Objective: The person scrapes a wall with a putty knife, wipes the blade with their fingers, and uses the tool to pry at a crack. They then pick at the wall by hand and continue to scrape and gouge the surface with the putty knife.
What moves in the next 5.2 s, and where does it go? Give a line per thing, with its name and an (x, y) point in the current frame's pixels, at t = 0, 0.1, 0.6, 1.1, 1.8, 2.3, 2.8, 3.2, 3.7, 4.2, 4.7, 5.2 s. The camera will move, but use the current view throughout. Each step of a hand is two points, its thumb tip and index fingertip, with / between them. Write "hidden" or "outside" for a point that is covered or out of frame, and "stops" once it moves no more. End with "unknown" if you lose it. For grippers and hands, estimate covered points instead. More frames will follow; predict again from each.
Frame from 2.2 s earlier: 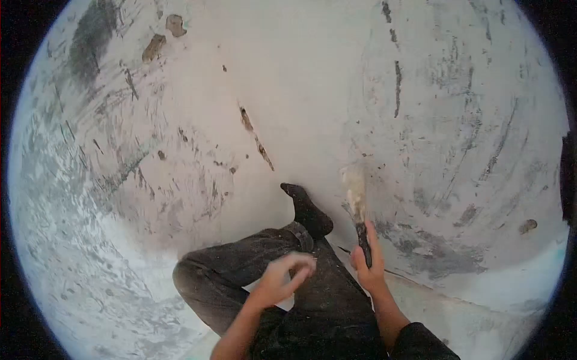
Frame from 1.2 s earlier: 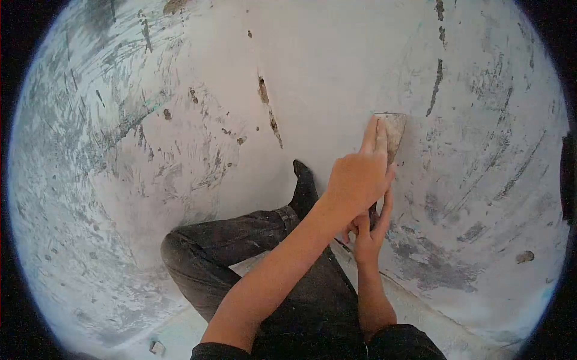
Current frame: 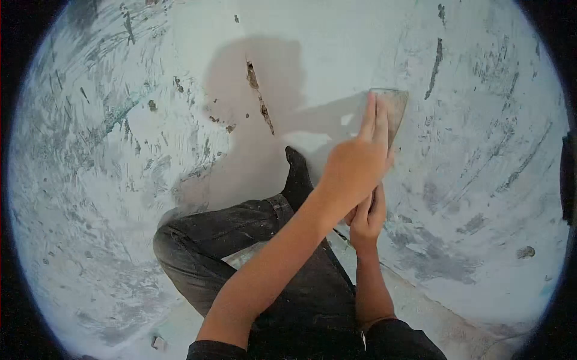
putty knife with black handle: (383, 148) (382, 148) (374, 149) (364, 157) (357, 220) (355, 218) (394, 221) (391, 251) (393, 232) (399, 246) (377, 247) (387, 249)
left hand: (389, 153)/(376, 106) (387, 150)/(374, 103) (380, 151)/(371, 105) (376, 156)/(361, 108) (348, 157)/(345, 116) (324, 185)/(327, 164) (290, 170)/(287, 166) (308, 225)/(285, 213) (317, 237)/(296, 228) (301, 207)/(291, 195) (324, 300)/(341, 284) (330, 268)/(338, 255)
right hand: (367, 187)/(360, 180) (364, 187)/(359, 176) (351, 186)/(348, 182) (343, 192)/(341, 187) (355, 249)/(348, 244) (373, 239)/(383, 223) (441, 230)/(410, 219) (425, 262)/(396, 258) (419, 260)/(402, 258) (437, 265)/(411, 268) (412, 257)/(390, 266) (426, 258)/(400, 265)

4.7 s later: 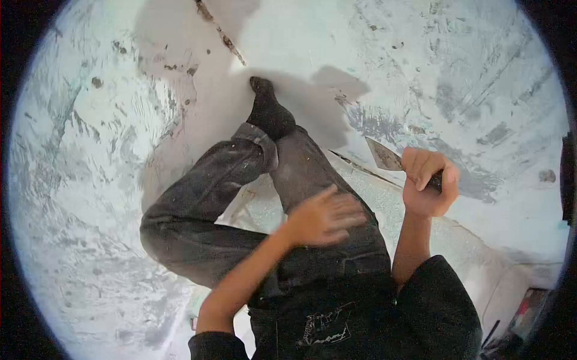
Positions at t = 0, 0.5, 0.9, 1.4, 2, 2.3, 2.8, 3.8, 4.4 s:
putty knife with black handle: (404, 165) (416, 166) (448, 176) (427, 173) (434, 168) (424, 177) (408, 153) (294, 108) (275, 119)
left hand: (346, 238)/(361, 216) (343, 198)/(350, 181) (345, 303)/(367, 293) (355, 324)/(385, 307) (334, 168)/(340, 157) (377, 265)/(388, 243) (349, 144)/(351, 136) (269, 121)/(273, 92) (258, 133)/(261, 111)
right hand: (452, 175)/(423, 188) (467, 175)/(435, 186) (460, 172)/(436, 187) (451, 170)/(424, 183) (450, 166)/(429, 178) (422, 167)/(413, 178) (412, 153)/(399, 168) (379, 257)/(387, 244) (382, 253)/(386, 241)

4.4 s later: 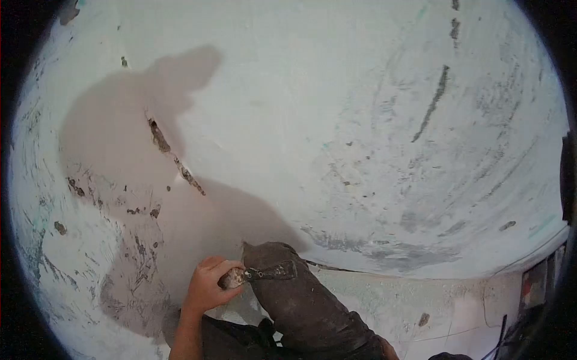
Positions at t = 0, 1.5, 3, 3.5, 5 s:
putty knife with black handle: (254, 274) (280, 271) (225, 206) (217, 257) (224, 239)
left hand: (241, 287)/(240, 268) (269, 277)/(268, 262) (239, 241)/(243, 234) (241, 242)/(245, 238) (229, 243)/(235, 241)
right hand: (369, 337)/(369, 326) (404, 326)/(412, 324) (255, 224)/(248, 211) (244, 243)/(236, 229) (267, 237)/(261, 234)

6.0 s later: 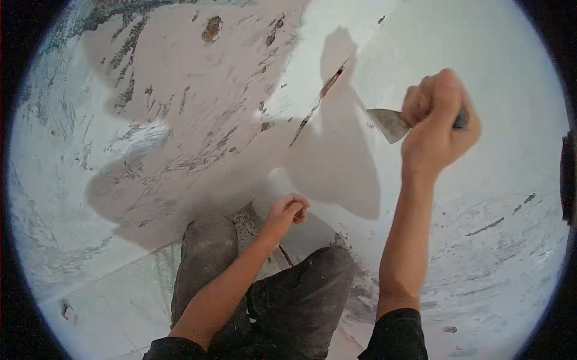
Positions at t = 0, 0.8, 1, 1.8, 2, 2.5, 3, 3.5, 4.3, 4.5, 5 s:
putty knife with black handle: (413, 121) (392, 106) (398, 102) (404, 108) (386, 121) (412, 125) (387, 117) (389, 125) (393, 127) (375, 133) (362, 234)
right hand: (452, 73)/(421, 101) (403, 68)/(379, 102) (414, 52)/(420, 89) (428, 61)/(423, 98) (416, 74)/(410, 109) (445, 86)/(431, 120) (406, 65)/(405, 107) (398, 76)/(394, 113) (422, 77)/(413, 120) (397, 85)/(393, 120) (395, 250)/(362, 240)

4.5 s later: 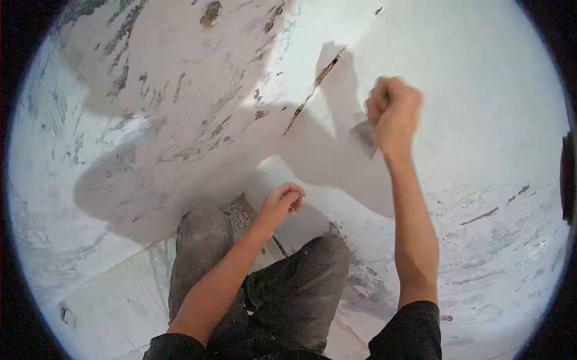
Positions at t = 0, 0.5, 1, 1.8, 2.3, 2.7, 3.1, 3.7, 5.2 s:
putty knife with black handle: (373, 121) (360, 222) (333, 223) (347, 179) (353, 167) (348, 152) (347, 167) (348, 147) (339, 152)
left hand: (297, 193)/(302, 197) (299, 194)/(305, 197) (304, 193)/(299, 185) (338, 135)/(342, 145) (343, 127)/(344, 139) (334, 115)/(336, 124) (340, 123)/(338, 130) (356, 100)/(347, 105) (344, 116)/(339, 125)
right hand: (396, 74)/(390, 109) (395, 237)/(360, 228) (372, 252)/(346, 235) (353, 212)/(356, 187) (367, 202)/(365, 174) (367, 185)/(362, 161) (357, 198)/(362, 173) (343, 182)/(356, 158) (331, 188)/(349, 166)

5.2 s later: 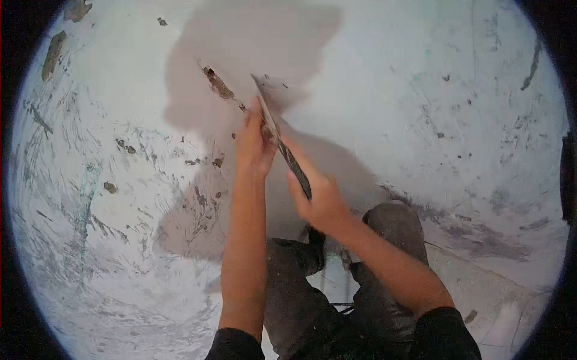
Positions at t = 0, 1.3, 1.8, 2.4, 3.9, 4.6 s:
putty knife with black handle: (278, 137) (280, 174) (274, 177) (286, 158) (296, 139) (262, 135)
left hand: (254, 101)/(268, 108) (283, 173)/(280, 151) (258, 168)/(276, 153) (268, 139)/(295, 143) (276, 120)/(292, 125) (259, 112)/(272, 118)
right hand: (293, 181)/(293, 143) (301, 202)/(300, 164) (304, 185)/(318, 145) (297, 194)/(304, 166) (309, 188)/(328, 152) (292, 193)/(309, 157)

